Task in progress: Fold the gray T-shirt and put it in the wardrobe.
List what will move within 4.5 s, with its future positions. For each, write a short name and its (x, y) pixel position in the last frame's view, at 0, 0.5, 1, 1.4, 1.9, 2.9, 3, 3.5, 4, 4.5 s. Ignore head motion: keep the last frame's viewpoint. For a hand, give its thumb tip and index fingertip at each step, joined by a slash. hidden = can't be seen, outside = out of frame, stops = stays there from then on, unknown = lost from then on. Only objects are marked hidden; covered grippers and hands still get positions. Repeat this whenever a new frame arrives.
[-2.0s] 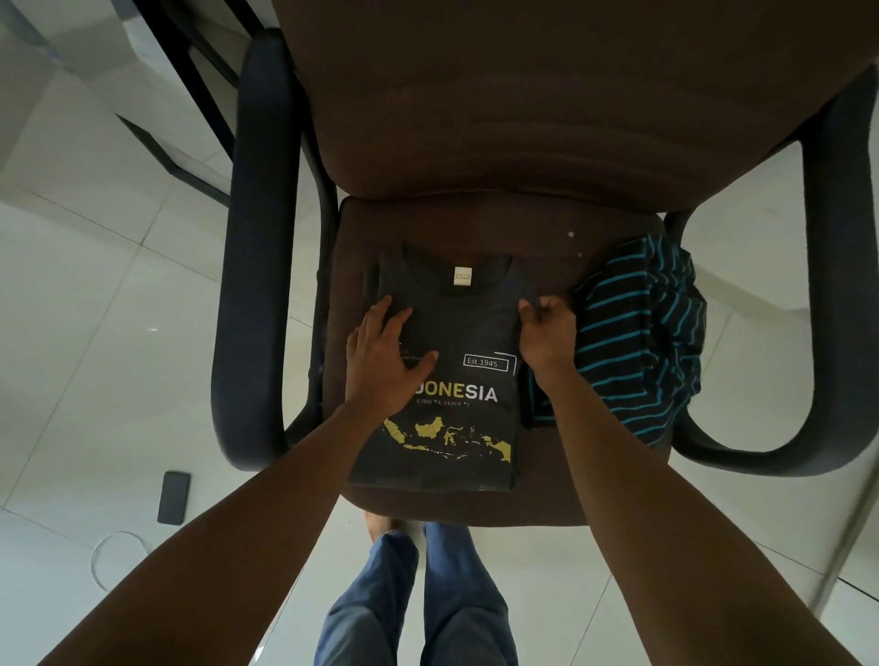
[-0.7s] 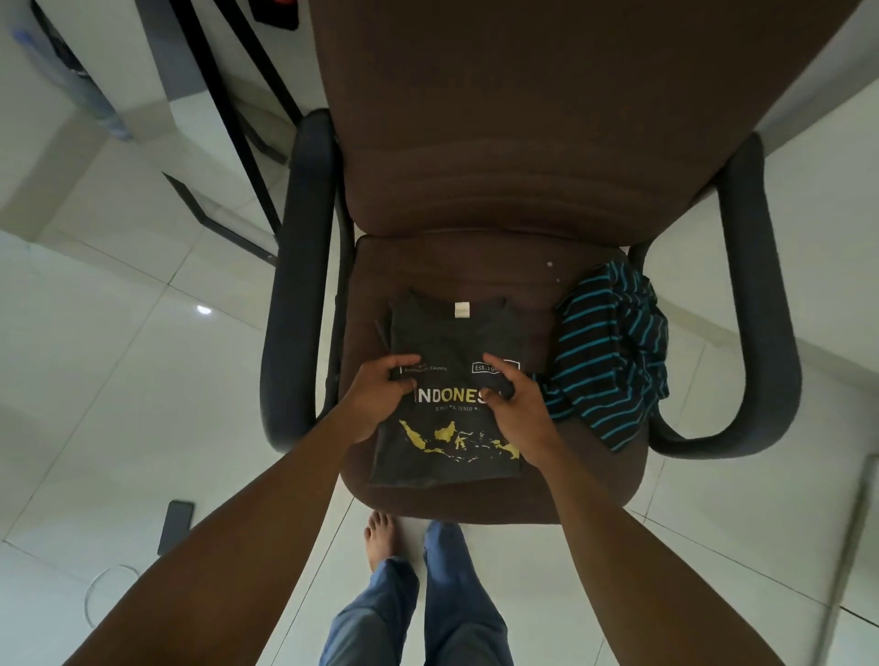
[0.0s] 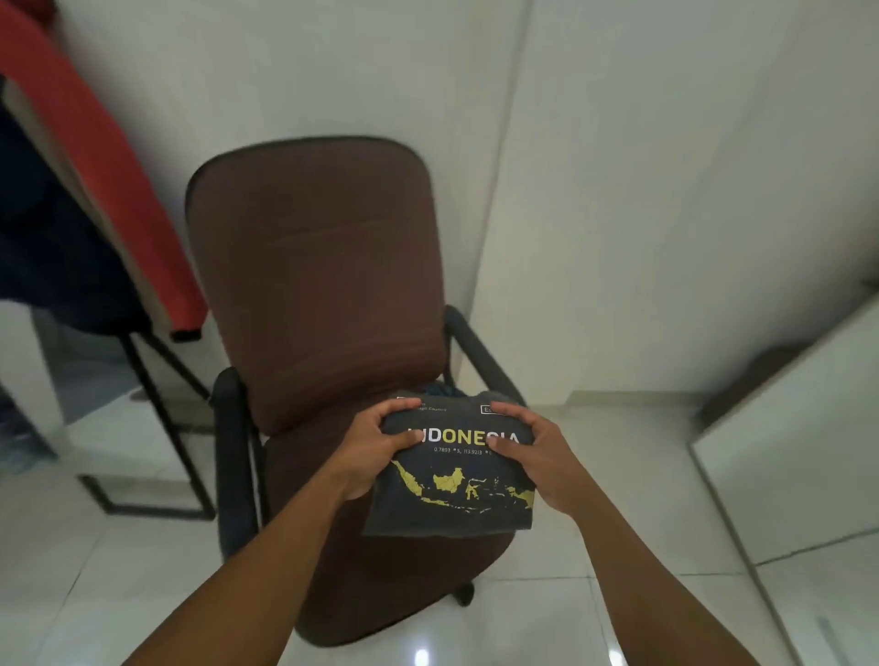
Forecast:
gray Indonesia T-shirt: (453, 460) outside hidden hidden hidden hidden hidden hidden hidden hidden
left hand: (425, 437)/(425, 406) outside unknown
right hand: (486, 444)/(489, 412) outside unknown

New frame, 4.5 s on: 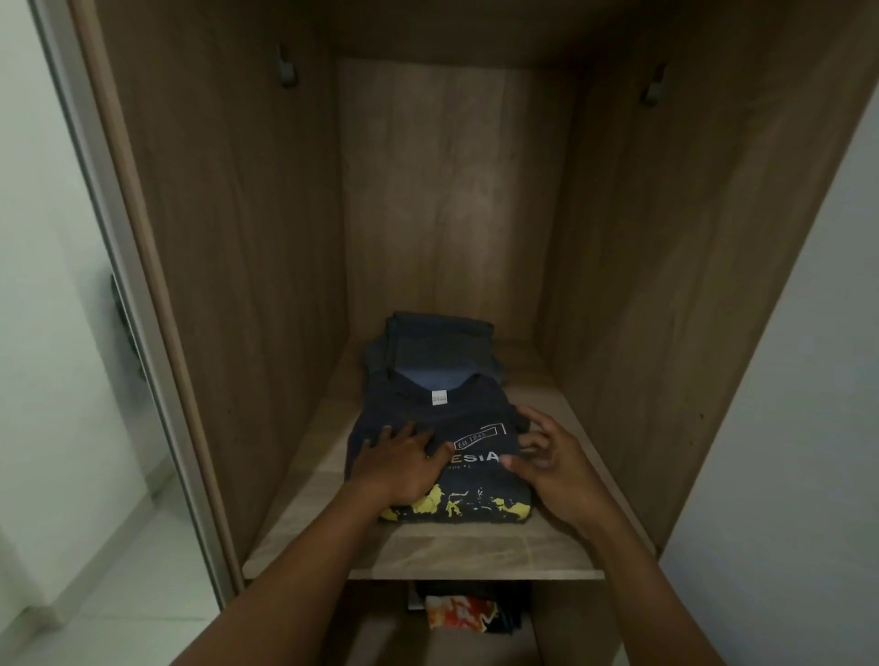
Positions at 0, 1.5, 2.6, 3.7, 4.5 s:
left hand: (449, 442)/(432, 425) (381, 374)/(380, 373) (369, 393)/(359, 375) (436, 444)/(411, 399) (439, 452)/(411, 406)
right hand: (502, 465)/(512, 412) (491, 389)/(494, 383) (508, 393)/(512, 380) (448, 438)/(471, 392) (447, 439)/(473, 406)

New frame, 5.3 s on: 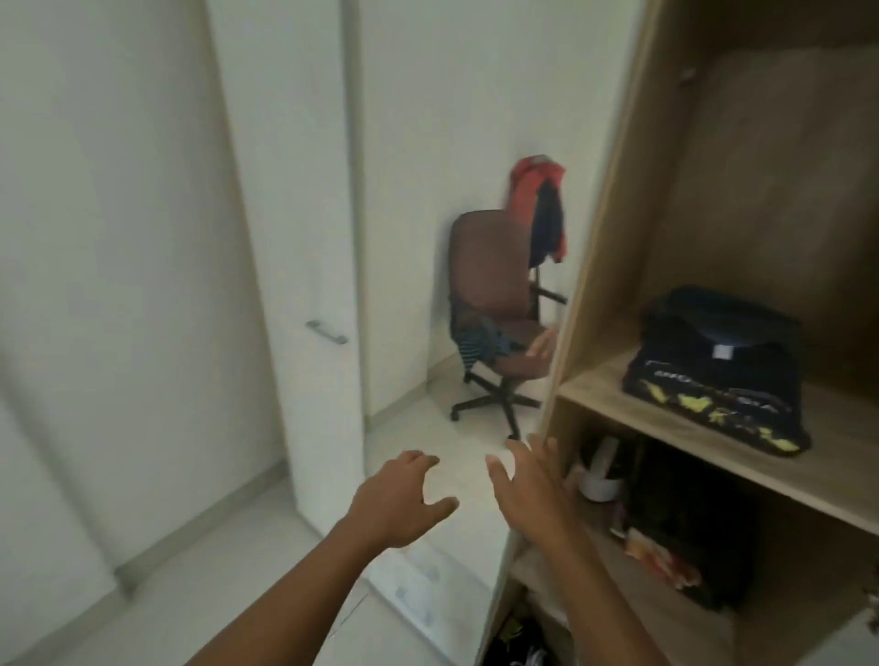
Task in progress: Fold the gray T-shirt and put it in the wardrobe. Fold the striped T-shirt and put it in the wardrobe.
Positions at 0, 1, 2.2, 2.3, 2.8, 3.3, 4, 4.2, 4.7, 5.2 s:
left hand: (460, 493)/(438, 449) outside outside outside outside outside unknown
right hand: (494, 450)/(504, 435) outside outside outside outside outside unknown

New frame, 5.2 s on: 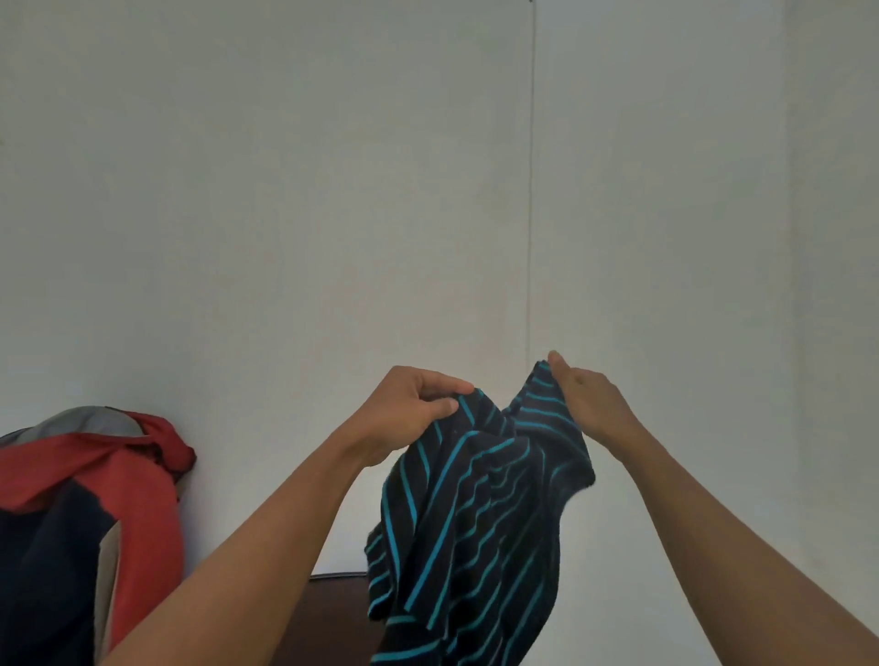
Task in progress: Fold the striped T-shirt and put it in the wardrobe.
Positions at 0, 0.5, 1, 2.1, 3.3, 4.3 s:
black and teal striped T-shirt: (474, 522) (469, 536) (458, 529) (453, 533) (512, 506) (505, 509)
left hand: (449, 402)/(472, 390) (458, 388)/(471, 370) (461, 361)/(436, 342) (468, 402)/(478, 357) (493, 452)/(461, 441) (483, 421)/(476, 423)
right hand: (550, 348)/(547, 398) (467, 424)/(475, 424) (469, 395)/(452, 380) (503, 361)/(497, 371) (609, 304)/(526, 319) (609, 316)/(534, 322)

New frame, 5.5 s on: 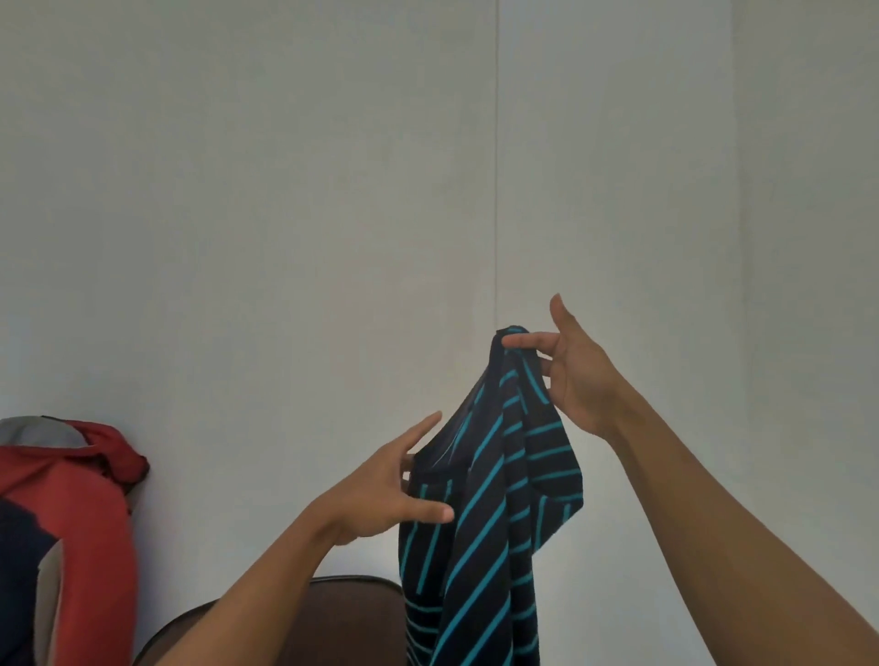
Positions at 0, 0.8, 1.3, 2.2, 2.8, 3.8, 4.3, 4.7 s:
black and teal striped T-shirt: (483, 501) (476, 523) (472, 541) (472, 482) (484, 508) outside outside outside
left hand: (461, 509)/(452, 412) (374, 392)/(381, 403) (368, 406)/(383, 400) (411, 319)/(394, 297) (415, 349)/(397, 343) (342, 509)/(335, 469) (244, 618)/(249, 586) outside
right hand: (547, 303)/(499, 351) (600, 385)/(568, 394) (560, 398)/(557, 414) (544, 330)/(558, 320) (536, 350)/(551, 337) (440, 490)/(430, 468) (378, 561)/(356, 572) (347, 660)/outside

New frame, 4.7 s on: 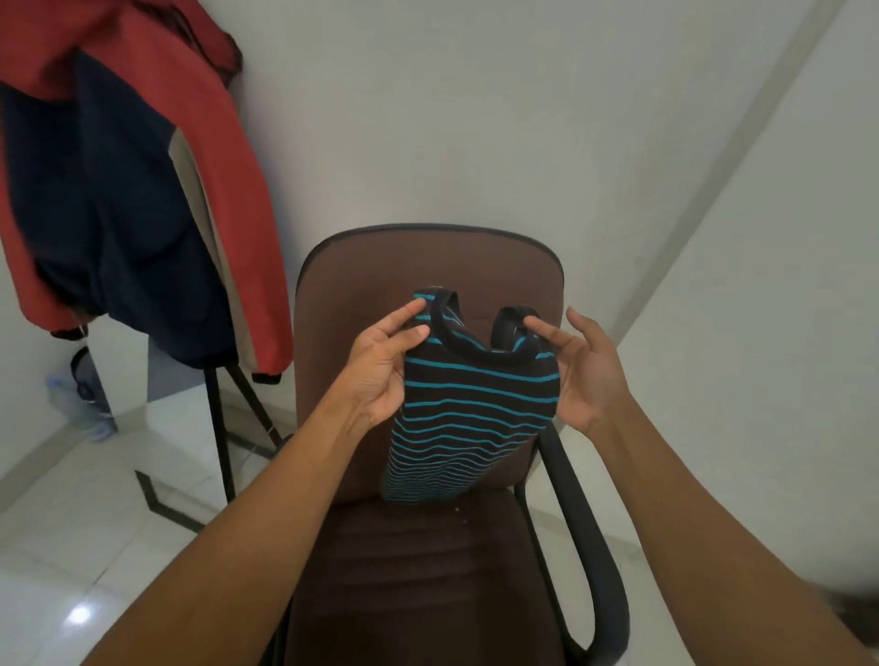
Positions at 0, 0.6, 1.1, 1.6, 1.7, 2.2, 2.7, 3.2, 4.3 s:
black and teal striped T-shirt: (467, 409) outside outside outside (431, 665) (434, 661) outside outside (433, 665)
left hand: (428, 334)/(426, 305) outside outside (385, 600)/(381, 593) (384, 592)/(381, 584) outside/(380, 664) outside (398, 630)/(376, 627) (384, 600)/(376, 597)
right hand: (564, 311)/(522, 326) (512, 647)/outside (511, 645)/outside (478, 591)/(476, 589) (477, 593)/(476, 583) (475, 654)/(483, 656) outside (478, 608)/(485, 608) (465, 584)/(465, 584)

